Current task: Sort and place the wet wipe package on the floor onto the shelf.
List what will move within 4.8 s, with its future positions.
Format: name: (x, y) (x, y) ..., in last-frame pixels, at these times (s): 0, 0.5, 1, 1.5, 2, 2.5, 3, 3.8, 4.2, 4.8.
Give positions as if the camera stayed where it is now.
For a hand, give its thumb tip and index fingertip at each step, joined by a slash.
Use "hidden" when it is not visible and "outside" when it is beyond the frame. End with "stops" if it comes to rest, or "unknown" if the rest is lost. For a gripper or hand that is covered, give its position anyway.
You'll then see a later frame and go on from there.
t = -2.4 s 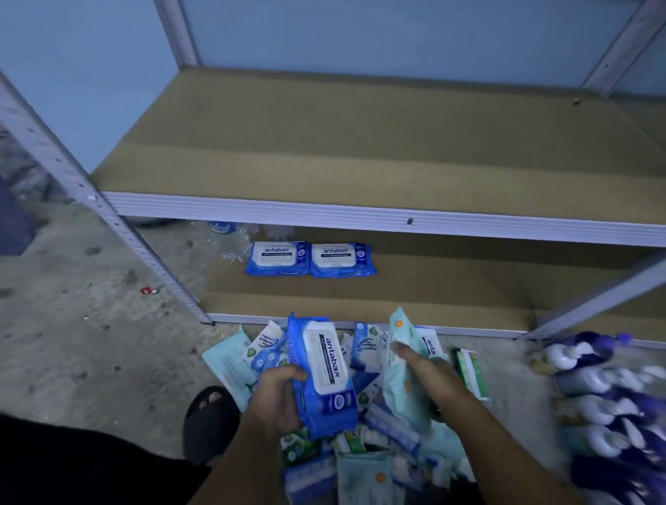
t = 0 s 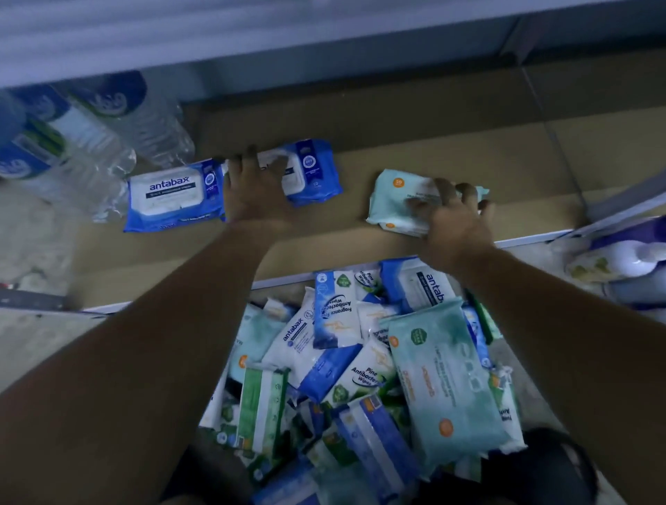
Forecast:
blue Antabax wipes pack: (283, 174) (272, 158) (273, 163) stops
mint green wipes pack: (425, 203) (426, 183) (418, 158) stops
mint green wipes pack: outside outside outside outside outside outside outside outside (308, 458) (318, 436)
mint green wipes pack: (445, 380) (445, 380) (445, 380) (445, 380) (445, 380) (445, 380) (433, 364) (432, 376) (434, 383) (455, 382)
left hand: (290, 203)/(279, 165) (276, 185)/(276, 156) (288, 199)/(278, 155) (288, 195)/(277, 156) (274, 225)/(266, 189) (318, 448)/(313, 420) outside/(334, 498) outside/(276, 463) (311, 469)/(251, 375) (341, 451)/(302, 354)
right hand: (425, 242)/(410, 201) (427, 220)/(414, 186) (415, 186)/(405, 155) (410, 186)/(404, 154) (418, 217)/(418, 178) (467, 400)/(462, 352) (420, 404)/(466, 357) (452, 407)/(483, 358) (455, 438)/(429, 343) (476, 432)/(454, 328)

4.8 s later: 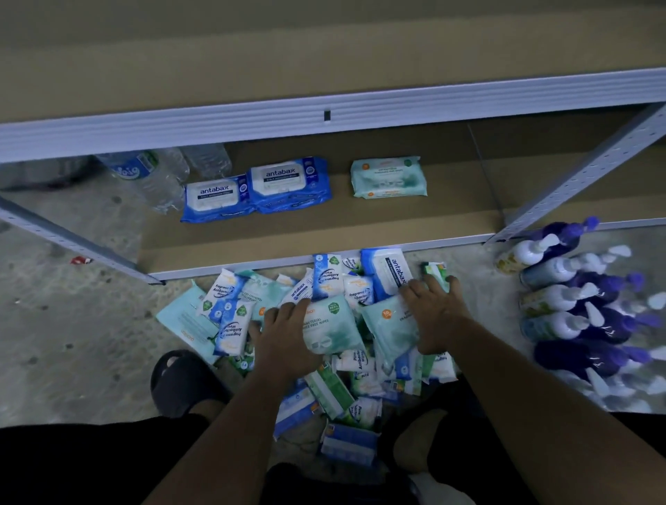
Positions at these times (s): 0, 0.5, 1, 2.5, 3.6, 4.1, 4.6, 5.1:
mint green wipes pack: (315, 327) (384, 211) (398, 168) (388, 172) stops
mint green wipes pack: (404, 321) (465, 214) (470, 184) (460, 171) stops
blue Antabax wipes pack: (300, 292) (300, 292) (300, 292) (300, 292) (300, 292) (316, 305) (303, 300) (292, 323)
blue Antabax wipes pack: (388, 273) (388, 273) (388, 273) (388, 273) (388, 273) (389, 276) (399, 283) (377, 330)
left hand: (328, 353)/(305, 297) (388, 234)/(378, 188) (394, 189)/(396, 157) (326, 266)/(321, 245) (322, 315)/(293, 279) (331, 316)/(298, 278) (292, 287)/(289, 304) (279, 346)/(295, 346)
right hand: (413, 345)/(403, 284) (468, 236)/(484, 201) (469, 200)/(475, 175) (418, 256)/(422, 227) (383, 295)/(402, 275) (370, 289)/(403, 274) (378, 299)/(416, 278) (366, 357)/(397, 296)

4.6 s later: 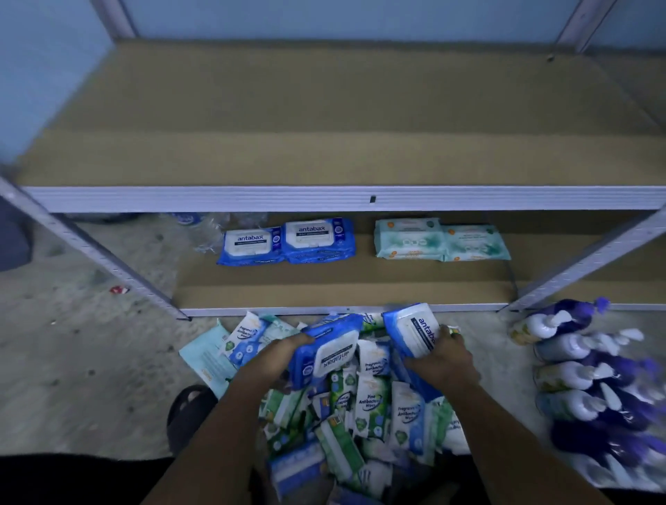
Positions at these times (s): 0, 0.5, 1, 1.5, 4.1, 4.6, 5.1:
blue Antabax wipes pack: (326, 351) (315, 372) (317, 388) (320, 403) (249, 238) stops
blue Antabax wipes pack: (418, 344) (395, 387) (388, 381) (387, 378) (315, 229) stops
left hand: (318, 337)/(312, 354) (300, 395)/(314, 397) (299, 426)/(300, 374) (301, 386)/(337, 360) (257, 289)/(241, 267) (301, 420)/(287, 421) (310, 485)/(285, 439)
right hand: (398, 358)/(433, 340) (383, 416)/(414, 356) (386, 413)/(405, 357) (377, 407)/(406, 357) (336, 303)/(346, 264) (379, 414)/(409, 391) (389, 418)/(396, 440)

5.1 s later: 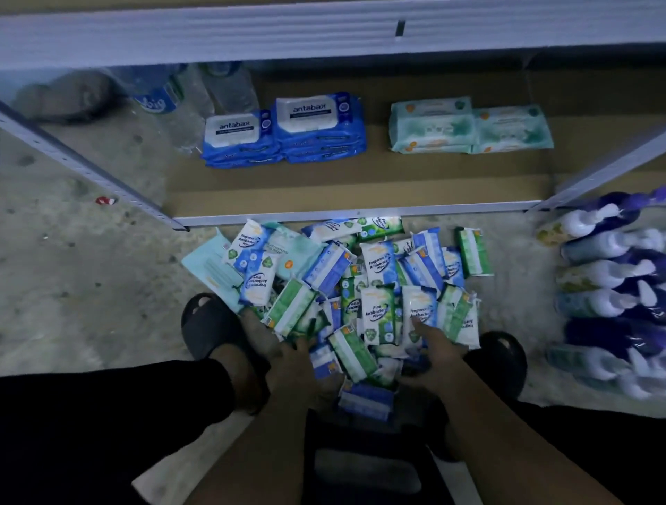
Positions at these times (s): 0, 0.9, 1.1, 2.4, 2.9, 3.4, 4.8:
mint green wipes pack: (213, 269) (213, 269) (213, 269) (220, 270) (246, 225) (317, 265) (328, 282)
mint green wipes pack: (291, 252) (291, 252) (291, 252) (277, 243) (320, 254) (426, 275) (441, 274)
left hand: (325, 377)/(298, 339) (356, 342)/(327, 319) (351, 344)/(328, 323) (220, 254)/(213, 272) (247, 241)/(237, 226) (317, 293)/(337, 273) (349, 269)/(298, 253)
right hand: (403, 319)/(409, 338) (402, 283)/(386, 305) (397, 283)/(400, 313) (266, 267)/(294, 227) (322, 247)/(340, 254) (450, 263)/(418, 278) (417, 281)/(471, 271)

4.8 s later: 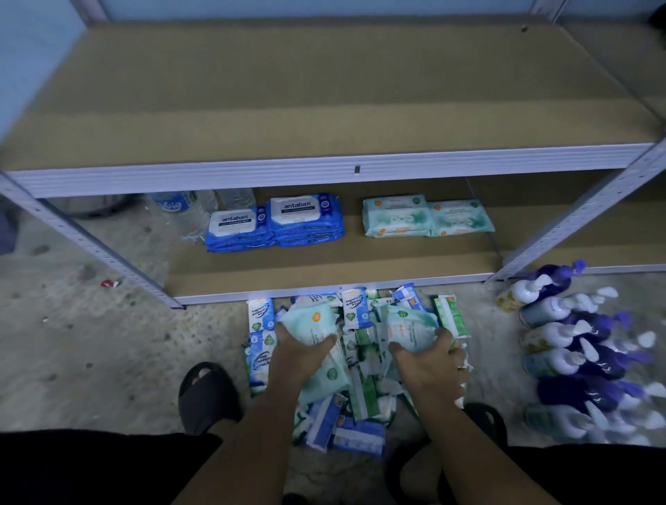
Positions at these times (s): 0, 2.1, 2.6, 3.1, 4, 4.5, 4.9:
mint green wipes pack: (315, 352) hidden hidden (402, 208) (397, 211) stops
mint green wipes pack: (412, 338) (458, 239) (458, 225) (459, 214) stops
small blue-white wipes pack: (325, 422) (325, 422) (325, 422) (325, 422) (325, 422) (325, 422) (336, 400)
right hand: (391, 346)/(437, 335) (456, 248)/(468, 224) unknown

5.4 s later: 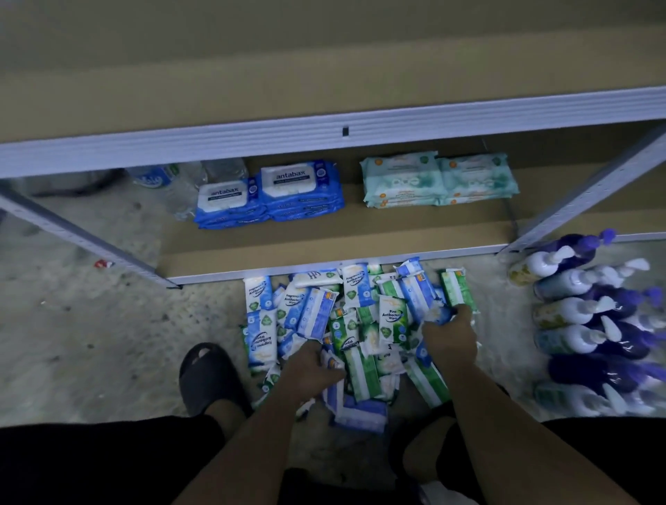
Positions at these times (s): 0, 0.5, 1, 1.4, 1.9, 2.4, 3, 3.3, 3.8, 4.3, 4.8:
small blue-white wipes pack: (331, 380) (291, 362) (276, 342) (251, 286) (233, 244) (230, 246) (231, 238) stops
small blue-white wipes pack: (435, 321) (374, 310) (348, 316) (320, 277) (283, 241) (283, 241) (276, 232) stops
left hand: (345, 371)/(327, 363) (296, 343)/(299, 336) (273, 368)/(279, 325) (229, 279)/(229, 284) (217, 237)/(218, 246) (232, 258)/(221, 246) (231, 248)/(215, 236) (254, 281)/(244, 274) (279, 343)/(262, 333) (272, 337)/(251, 332) (278, 335)/(242, 318)
right hand: (430, 328)/(447, 315) (377, 307)/(388, 270) (355, 316)/(376, 291) (331, 281)/(348, 267) (292, 241)/(300, 240) (285, 254)/(301, 236) (287, 242)/(304, 221) (339, 283)/(351, 269) (360, 342)/(369, 327) (320, 306)/(340, 288) (300, 302)/(330, 296)

